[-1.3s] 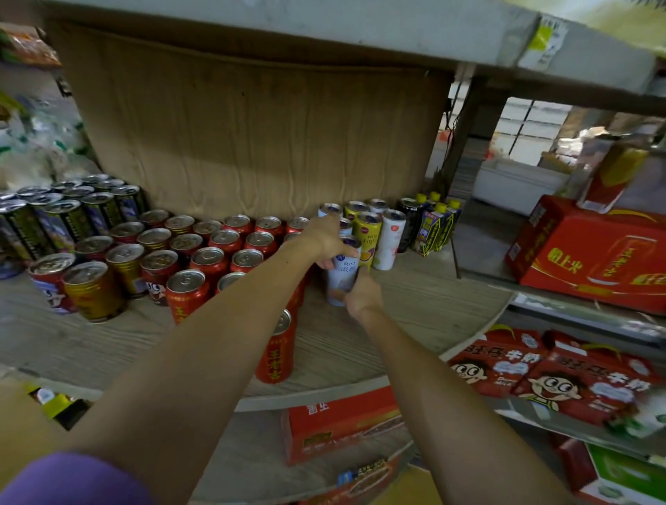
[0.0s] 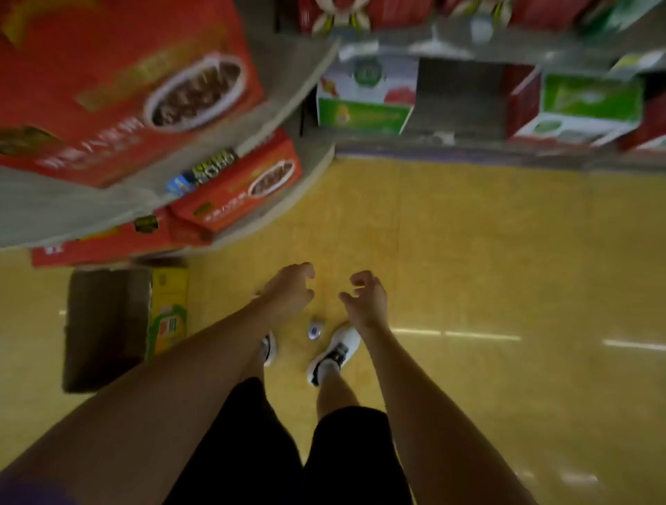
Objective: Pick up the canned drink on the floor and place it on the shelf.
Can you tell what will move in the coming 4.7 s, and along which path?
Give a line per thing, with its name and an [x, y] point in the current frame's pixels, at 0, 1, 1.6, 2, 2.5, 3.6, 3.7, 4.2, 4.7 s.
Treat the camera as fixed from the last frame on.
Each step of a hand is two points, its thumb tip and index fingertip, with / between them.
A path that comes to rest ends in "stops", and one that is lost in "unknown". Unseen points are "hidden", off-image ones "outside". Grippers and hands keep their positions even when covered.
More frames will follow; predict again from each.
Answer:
pale blue slim drink can: [315, 330] [317, 325] [312, 292] [302, 216] hidden hidden hidden hidden hidden
left hand: [311, 290]/[312, 276] [322, 335]/[315, 323] [314, 292]/[307, 283] [309, 208]/[293, 205] unknown
right hand: [341, 297]/[350, 283] [324, 335]/[328, 326] [311, 307]/[318, 289] [301, 248]/[316, 207] unknown

